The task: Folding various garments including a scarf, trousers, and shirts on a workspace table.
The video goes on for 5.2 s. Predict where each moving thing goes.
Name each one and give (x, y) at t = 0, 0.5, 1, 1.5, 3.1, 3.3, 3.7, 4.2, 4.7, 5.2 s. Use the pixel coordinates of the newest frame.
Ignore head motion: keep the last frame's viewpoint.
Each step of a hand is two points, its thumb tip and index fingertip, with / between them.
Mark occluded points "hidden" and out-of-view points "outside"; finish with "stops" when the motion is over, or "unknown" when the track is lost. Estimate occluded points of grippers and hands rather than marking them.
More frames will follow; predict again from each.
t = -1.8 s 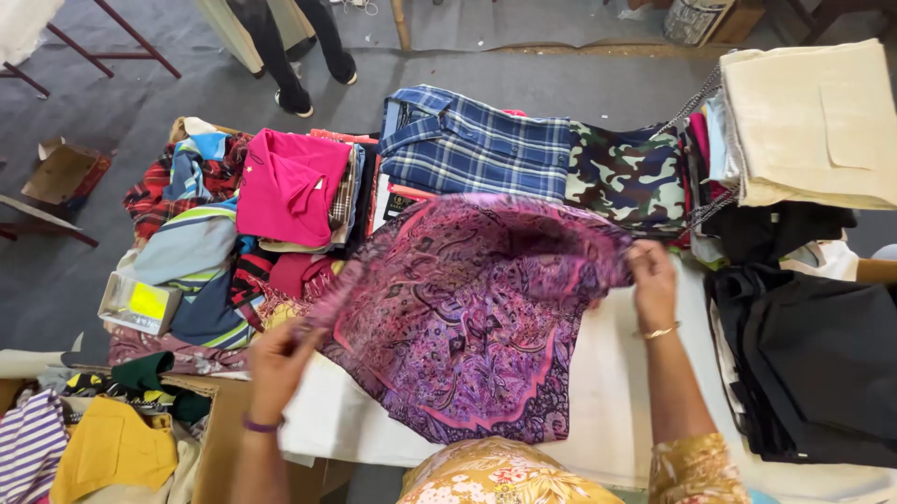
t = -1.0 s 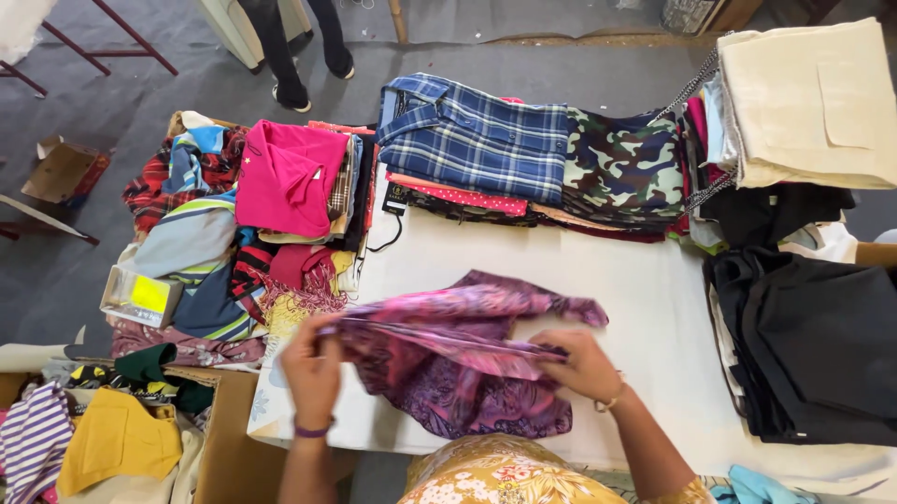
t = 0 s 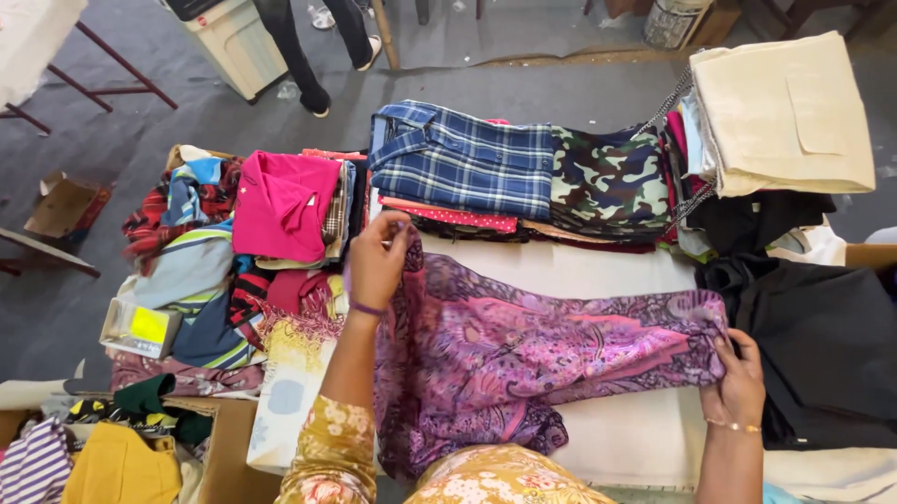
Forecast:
purple paisley scarf: (512, 353) (450, 337) (437, 345) (424, 361) (656, 341) (631, 328) (546, 290) (531, 303) (519, 302) (524, 300)
left hand: (405, 228)/(403, 217) (461, 373)/(468, 358) (460, 401)/(453, 384) (407, 437)/(431, 424) (460, 416)/(478, 415) (434, 398)/(449, 382) (401, 388)/(401, 369) (433, 370)/(444, 355) (374, 330)/(377, 320) (427, 357)/(436, 343)
right hand: (717, 338)/(724, 330) (522, 380)/(524, 372) (470, 422)/(460, 372) (469, 381)/(472, 383) (781, 180)/(808, 144) (643, 174)/(676, 128) (470, 314)/(468, 285) (478, 372)/(477, 362) (487, 344)/(494, 326) (449, 357)/(451, 332)

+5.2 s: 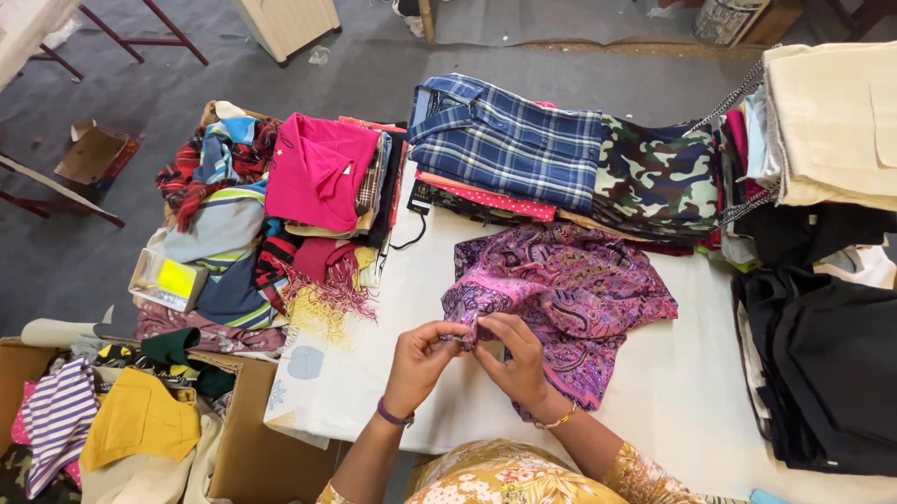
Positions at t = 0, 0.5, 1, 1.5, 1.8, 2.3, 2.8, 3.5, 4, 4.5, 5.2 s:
purple paisley scarf: (561, 294) (563, 296) (564, 295) (562, 294) (561, 291) (563, 290) (555, 288) (486, 289) (490, 343) (503, 334) (525, 309)
left hand: (456, 342)/(466, 328) (459, 332)/(470, 324) (470, 339)/(484, 327) (458, 327)/(472, 314) (462, 326)/(474, 313) (471, 320)/(481, 307) (453, 302)/(462, 288) (221, 257)/(221, 254) (301, 347)/(303, 340) (331, 373)/(331, 365) (440, 460)/(453, 458)
right hand: (478, 344)/(484, 319) (471, 351)/(494, 327) (489, 342)/(493, 328) (500, 334)/(503, 327) (491, 349)/(496, 335) (519, 320)/(523, 309) (541, 318)/(545, 306) (701, 251)/(713, 237) (617, 346)/(620, 296) outside (485, 371)/(482, 357)

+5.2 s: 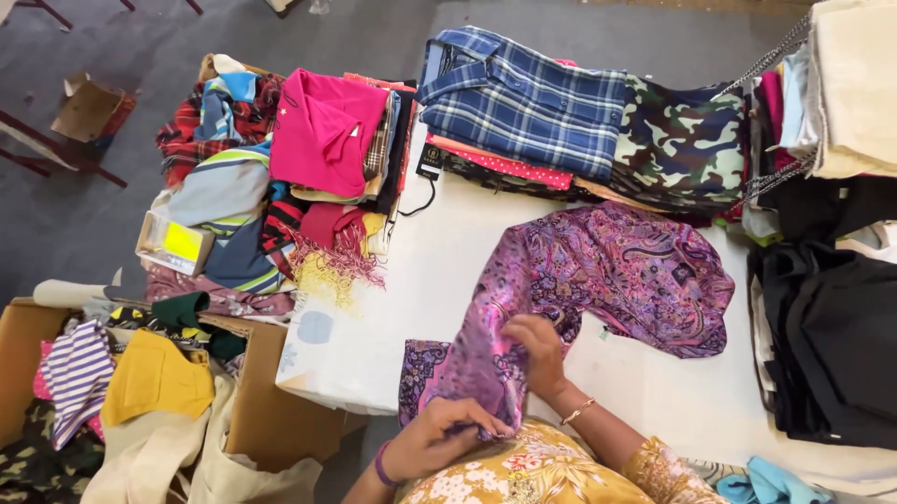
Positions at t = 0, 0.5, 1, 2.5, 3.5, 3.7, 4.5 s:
purple paisley scarf: (561, 280) (503, 309) (491, 300) (493, 291) (490, 292) stops
left hand: (473, 427)/(487, 427) (331, 278)/(331, 273) (311, 288)/(311, 284) (290, 280)/(289, 274) (290, 284)/(289, 280) (288, 283)/(288, 279) (260, 276)/(260, 273)
right hand: (513, 341)/(510, 326) (589, 256)/(583, 238) (553, 263)/(547, 257) (519, 273)/(519, 263) (521, 281)/(515, 268) (523, 269)/(524, 262) (573, 253)/(559, 229)

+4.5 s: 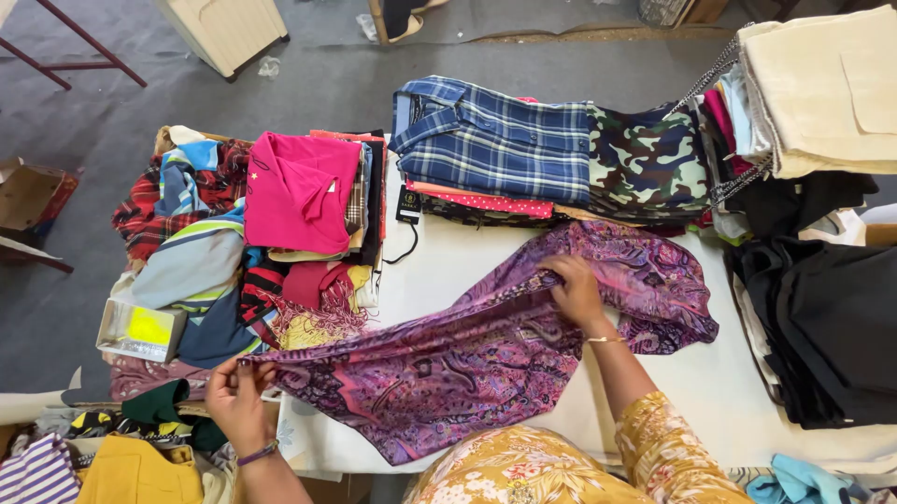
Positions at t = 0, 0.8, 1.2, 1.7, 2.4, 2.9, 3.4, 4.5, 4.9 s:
purple paisley scarf: (491, 343) (488, 335) (416, 275) (476, 327) (473, 313) (483, 305) (484, 308) (474, 293) (474, 305)
left hand: (243, 361)/(242, 359) (228, 341)/(228, 341) (69, 302)/(62, 307) (284, 369)/(285, 362) (474, 354)/(472, 345) (507, 355)/(498, 323) (505, 355)/(502, 346) (355, 331)/(353, 324) (346, 321)/(343, 317)
right hand: (559, 285)/(542, 264) (571, 264)/(568, 252) (684, 201)/(680, 182) (581, 371)/(574, 362) (522, 345)/(516, 332) (518, 349)/(515, 337) (526, 352)/(521, 336) (672, 315)/(658, 292) (649, 293)/(646, 280)

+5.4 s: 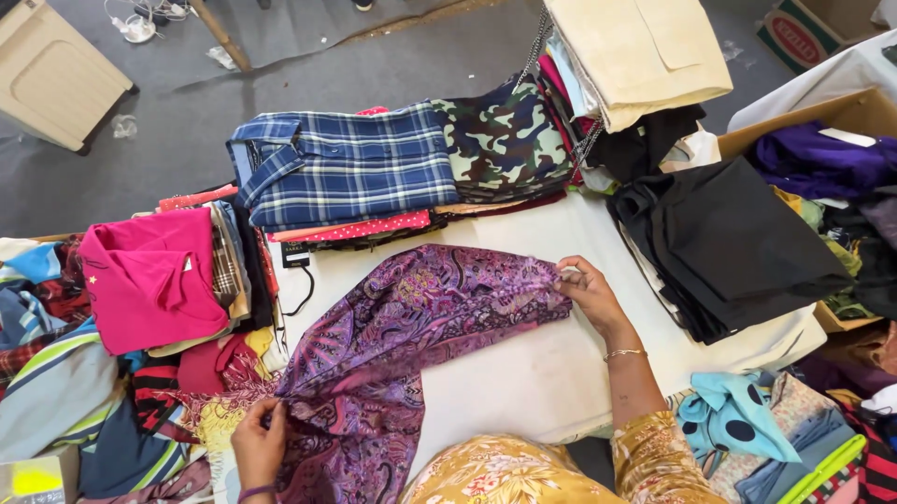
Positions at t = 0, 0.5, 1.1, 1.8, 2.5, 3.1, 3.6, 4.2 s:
purple paisley scarf: (392, 329) (397, 337) (400, 336) (385, 332) (455, 380) (541, 268) (487, 291) (446, 304)
left hand: (282, 403)/(279, 401) (318, 414)/(318, 416) (321, 413)/(321, 414) (320, 410)/(321, 410) (268, 390)/(271, 379) (470, 155)/(467, 149) (423, 340)/(427, 329) (453, 392)/(443, 374)
right hand: (553, 285)/(555, 272) (543, 317)/(543, 298) (535, 317)/(532, 306) (560, 282)/(559, 275) (738, 377)/(731, 376) (786, 343)/(787, 343) (517, 386)/(512, 368) (464, 384)/(460, 361)

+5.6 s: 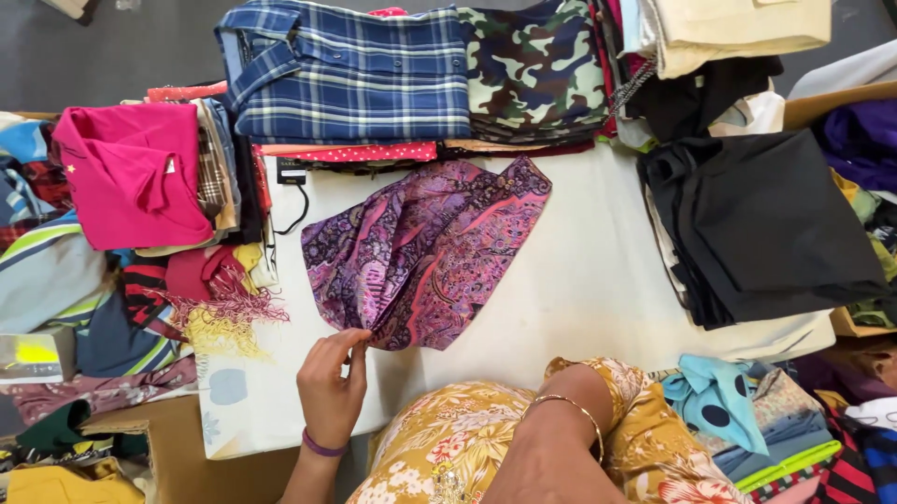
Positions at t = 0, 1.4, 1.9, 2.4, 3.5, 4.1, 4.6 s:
purple paisley scarf: (421, 252) (382, 272) (376, 270) (370, 231) (425, 282) (404, 236) (419, 250)
left hand: (360, 341)/(363, 331) (214, 386)/(214, 375) (127, 355)/(113, 340) (49, 238)/(45, 232) (322, 402)/(330, 384) (293, 298)/(303, 290) (314, 348)/(312, 332)

